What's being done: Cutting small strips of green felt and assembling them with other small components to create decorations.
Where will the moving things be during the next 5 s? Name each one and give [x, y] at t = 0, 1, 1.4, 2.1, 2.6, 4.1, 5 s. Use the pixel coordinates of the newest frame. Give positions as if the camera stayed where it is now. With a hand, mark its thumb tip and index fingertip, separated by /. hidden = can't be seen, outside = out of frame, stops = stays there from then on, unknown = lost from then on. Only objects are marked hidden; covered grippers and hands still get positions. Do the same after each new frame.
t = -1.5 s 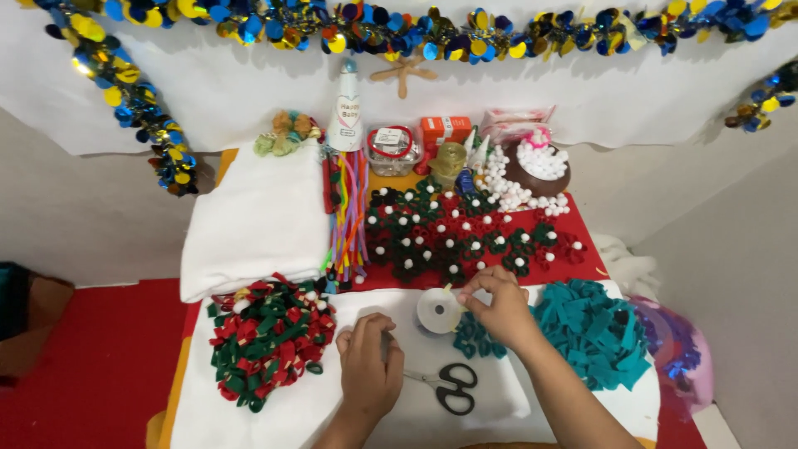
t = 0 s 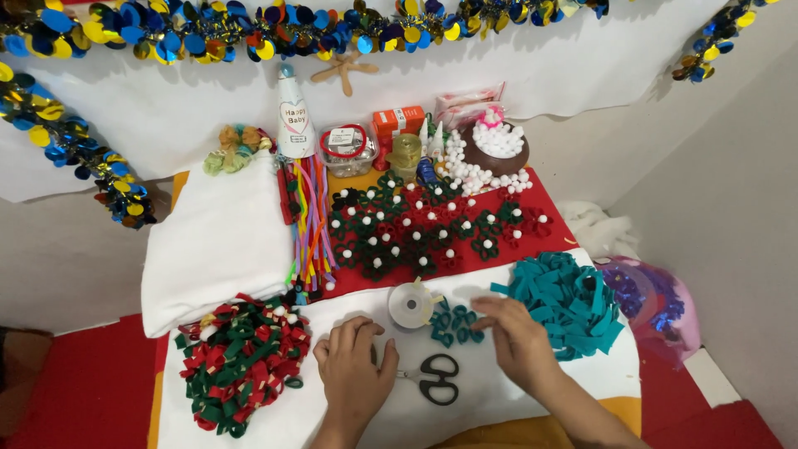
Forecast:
roll of yellow tape: hidden [363, 354] [404, 377] [428, 389] [427, 377] [379, 353] [384, 360]
left hand: [391, 343]/[381, 332] [382, 379]/[374, 386] [426, 405]/[417, 406] [454, 415]/[429, 360] [444, 389]/[432, 351] [393, 372]/[363, 333] [371, 353]/[379, 352]
right hand: [497, 327]/[478, 307] [460, 360]/[450, 346] [434, 368]/[432, 361] [446, 371]/[444, 369] [457, 359]/[452, 355] [433, 403]/[435, 384] [436, 411]/[446, 394]

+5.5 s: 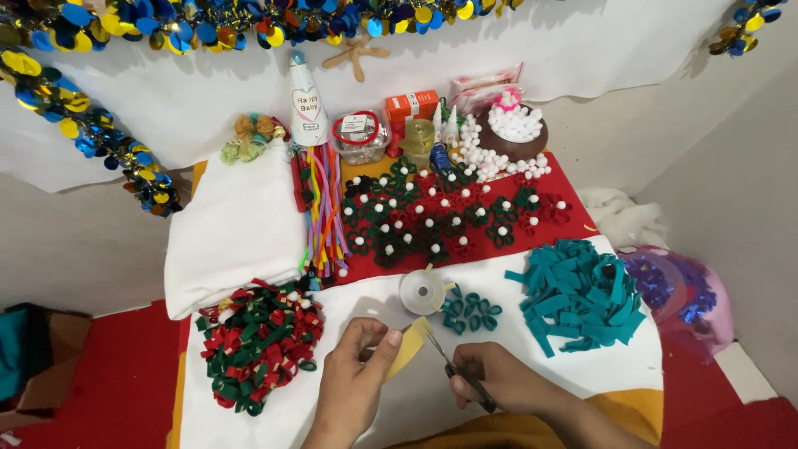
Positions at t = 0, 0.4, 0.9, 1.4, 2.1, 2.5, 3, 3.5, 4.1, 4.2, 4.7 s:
roll of yellow tape: [400, 352] [406, 355] [405, 355] [408, 353] [408, 353] [408, 353] [408, 351] [407, 352] [400, 354] [389, 351] [367, 341]
small yellow tape strip: hidden hidden hidden hidden hidden hidden hidden hidden [439, 320] [438, 320] [416, 349]
left hand: [392, 337]/[388, 335] [401, 340]/[399, 346] [400, 341]/[399, 346] [401, 341]/[400, 347] [404, 341]/[401, 348] [402, 340]/[400, 347] [402, 339]/[399, 345] [401, 340]/[399, 344] [398, 344]/[392, 347] [402, 350]/[379, 346] [399, 347]/[394, 335]
right hand: [450, 379]/[458, 388] [451, 365]/[456, 387] [449, 373]/[458, 385] [448, 369]/[455, 383] [447, 368]/[455, 382] [447, 368]/[458, 383] [449, 369]/[460, 382] [446, 373]/[465, 382] [455, 360]/[460, 376] [458, 364]/[462, 375] [444, 408]/[470, 377]

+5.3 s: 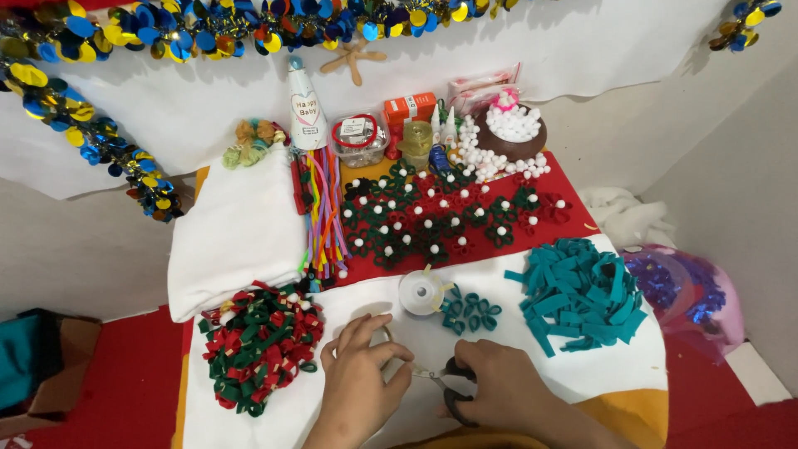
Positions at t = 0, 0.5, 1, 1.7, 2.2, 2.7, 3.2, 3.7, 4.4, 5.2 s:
black-handled scissors: [446, 379] [452, 371] [449, 369] [508, 320] [504, 321] [477, 342] [476, 340] [469, 365] [453, 372] [457, 369]
small yellow tape strip: [420, 372] [408, 329] [402, 318] [444, 321] [459, 333] [451, 361] [442, 360] [420, 329] [427, 329] [428, 324]
left hand: [405, 375]/[409, 368] [399, 345]/[405, 331] [390, 341]/[400, 322] [412, 347]/[439, 329] [425, 351]/[456, 344] [446, 372]/[440, 369] [440, 366]/[437, 368] [419, 346]/[422, 345] [429, 345]/[430, 348] [432, 341]/[430, 343]
right hand: [440, 416]/[462, 376] [446, 400]/[459, 388] [443, 407]/[458, 388] [479, 339]/[489, 311] [473, 335]/[491, 312] [457, 362]/[468, 338] [450, 365]/[471, 336] [468, 377]/[458, 374] [447, 395]/[458, 394] [454, 387]/[463, 388]

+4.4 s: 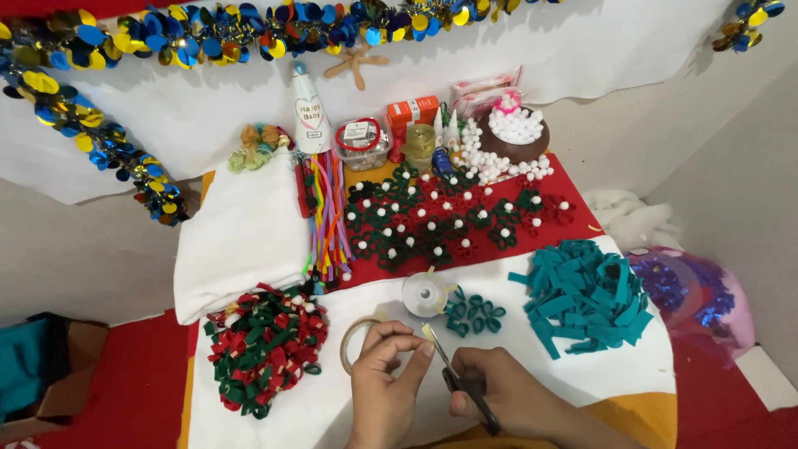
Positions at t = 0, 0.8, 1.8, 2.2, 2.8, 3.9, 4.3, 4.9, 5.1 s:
right hand: [449, 400]/[461, 399] [456, 392]/[466, 393] [453, 395]/[471, 391] [455, 396]/[474, 390] stops

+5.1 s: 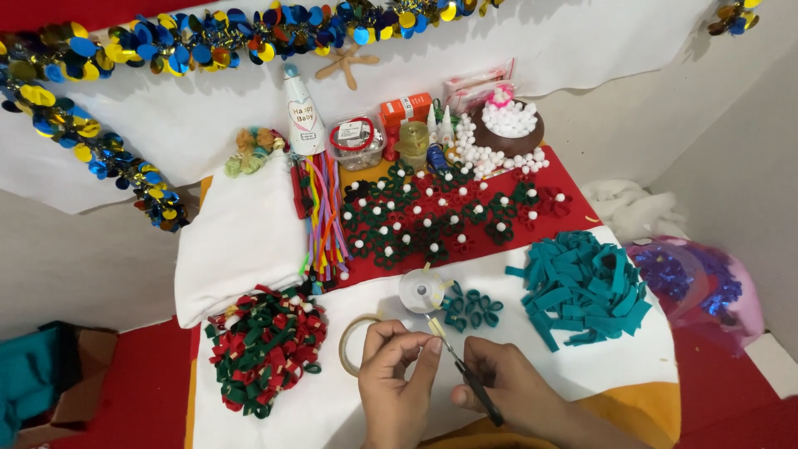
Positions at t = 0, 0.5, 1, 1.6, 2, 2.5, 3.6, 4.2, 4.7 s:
black-handled scissors: [463, 367] [464, 368] [463, 368] [467, 358] [464, 361] [457, 369] [428, 368] [412, 364] [404, 365]
small yellow tape strip: [433, 327] [434, 327] [434, 327] [387, 306] [410, 301] [410, 301] [412, 308] [395, 306] [387, 305]
small yellow tape strip: hidden hidden hidden [446, 317] [453, 326] [441, 336] hidden [456, 323] [447, 300]
left hand: [437, 347]/[436, 342] [440, 346]/[438, 342] [440, 346]/[438, 342] [428, 350]/[394, 315] [487, 404]/[417, 306] [486, 409]/[415, 303] [442, 376]/[417, 313] [423, 376]/[403, 311] [417, 373]/[393, 308]
right hand: [449, 393]/[476, 387] [451, 392]/[474, 387] [451, 392]/[476, 388] [446, 387]/[468, 363] [451, 405]/[464, 359] [457, 408]/[448, 344] [445, 382]/[443, 367] [466, 325]/[461, 328] [471, 305]/[459, 299]

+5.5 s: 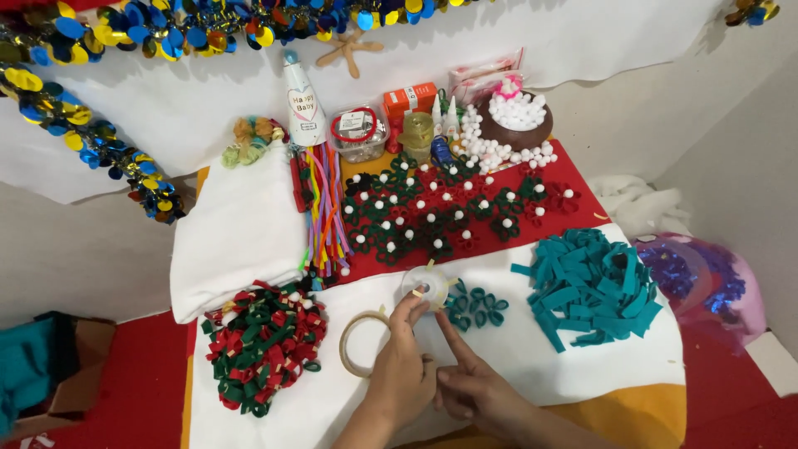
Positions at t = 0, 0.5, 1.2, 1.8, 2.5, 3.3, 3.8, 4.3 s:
black-handled scissors: [403, 349] [399, 341] [406, 349] [406, 348] [392, 343] [388, 335] [390, 337] hidden
small yellow tape strip: [439, 308] [439, 308] hidden hidden [450, 287] stops
left hand: [417, 364]/[415, 297] [433, 354]/[434, 309] [432, 356]/[439, 311] [429, 356]/[434, 308] [417, 353]/[424, 298] [429, 328]/[442, 289] [430, 330]/[441, 290] [423, 351]/[421, 290]
right hand: [440, 373]/[437, 316] [442, 374]/[438, 319] [469, 322]/[460, 310] [466, 306]/[461, 304] [478, 301]/[459, 290] [472, 304]/[453, 289] [485, 312]/[463, 296] [467, 357]/[465, 362]

